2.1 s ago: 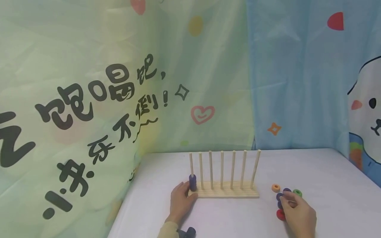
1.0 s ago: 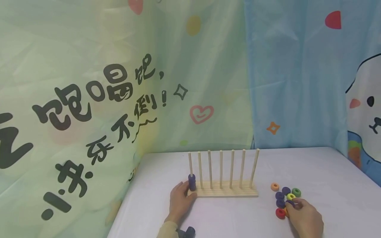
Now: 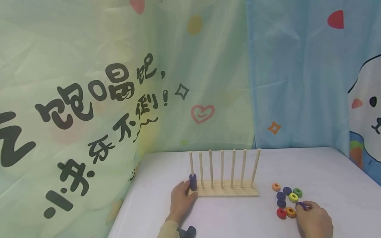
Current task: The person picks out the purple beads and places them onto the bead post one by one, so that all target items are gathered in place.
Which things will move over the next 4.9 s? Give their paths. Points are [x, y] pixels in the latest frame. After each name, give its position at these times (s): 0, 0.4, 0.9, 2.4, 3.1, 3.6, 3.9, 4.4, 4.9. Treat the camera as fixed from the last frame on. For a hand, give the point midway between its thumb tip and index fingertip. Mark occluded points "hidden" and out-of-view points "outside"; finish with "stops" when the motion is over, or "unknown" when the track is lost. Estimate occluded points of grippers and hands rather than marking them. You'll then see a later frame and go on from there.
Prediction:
purple bead: [301, 206] [301, 206] [294, 197] [254, 196] [236, 202] [229, 203] [223, 202] [215, 194] [209, 183]
right hand: [304, 204] [303, 204] [297, 194] [255, 194] [238, 199] [231, 200] [226, 199] [218, 192] [212, 181]

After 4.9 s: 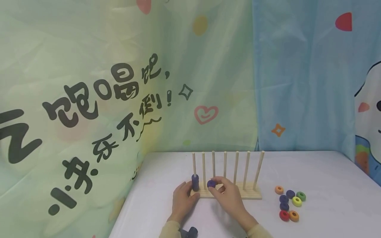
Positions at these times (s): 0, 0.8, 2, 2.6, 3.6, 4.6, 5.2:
purple bead: [211, 184] [208, 169] [198, 153] [194, 151] [194, 156] [195, 174] [195, 174]
right hand: [214, 182] [211, 168] [202, 151] [198, 149] [197, 154] [207, 164] [215, 181]

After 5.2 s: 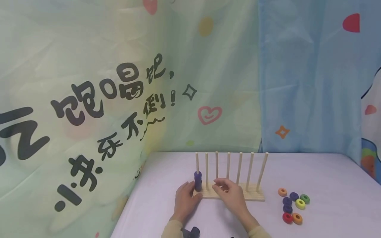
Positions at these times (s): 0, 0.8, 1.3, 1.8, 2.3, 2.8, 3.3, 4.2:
right hand: [218, 181] [234, 194] [239, 198] [240, 200] [246, 198] [258, 194] [271, 194] [292, 202]

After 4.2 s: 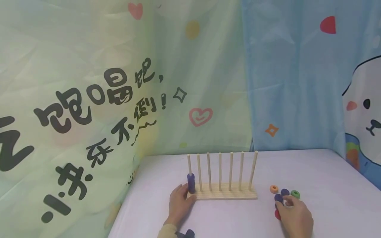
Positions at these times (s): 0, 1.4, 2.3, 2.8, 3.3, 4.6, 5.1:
purple bead: [278, 206] [273, 205] [265, 194] [256, 195] [248, 198] [236, 202] [233, 201]
right hand: [283, 198] [275, 201] [267, 191] [257, 192] [249, 195] [239, 199] [236, 197]

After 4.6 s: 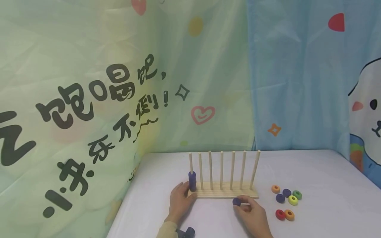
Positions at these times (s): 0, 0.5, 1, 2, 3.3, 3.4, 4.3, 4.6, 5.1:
purple bead: [237, 202] [234, 201] [228, 197] [215, 189] [203, 172] [202, 170] [198, 155] [195, 153] [193, 150]
right hand: [239, 199] [236, 197] [231, 194] [218, 187] [206, 171] [205, 169] [202, 154] [199, 153] [197, 148]

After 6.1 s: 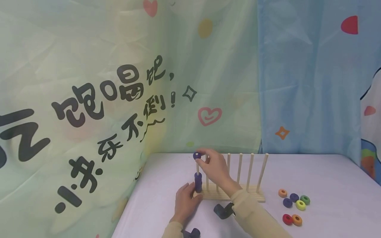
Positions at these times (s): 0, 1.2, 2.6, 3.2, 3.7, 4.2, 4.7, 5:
purple bead: [197, 155] [197, 171] stops
right hand: [201, 154] [209, 166] [238, 192] [247, 195] [253, 194] [266, 192] [278, 192] [285, 193]

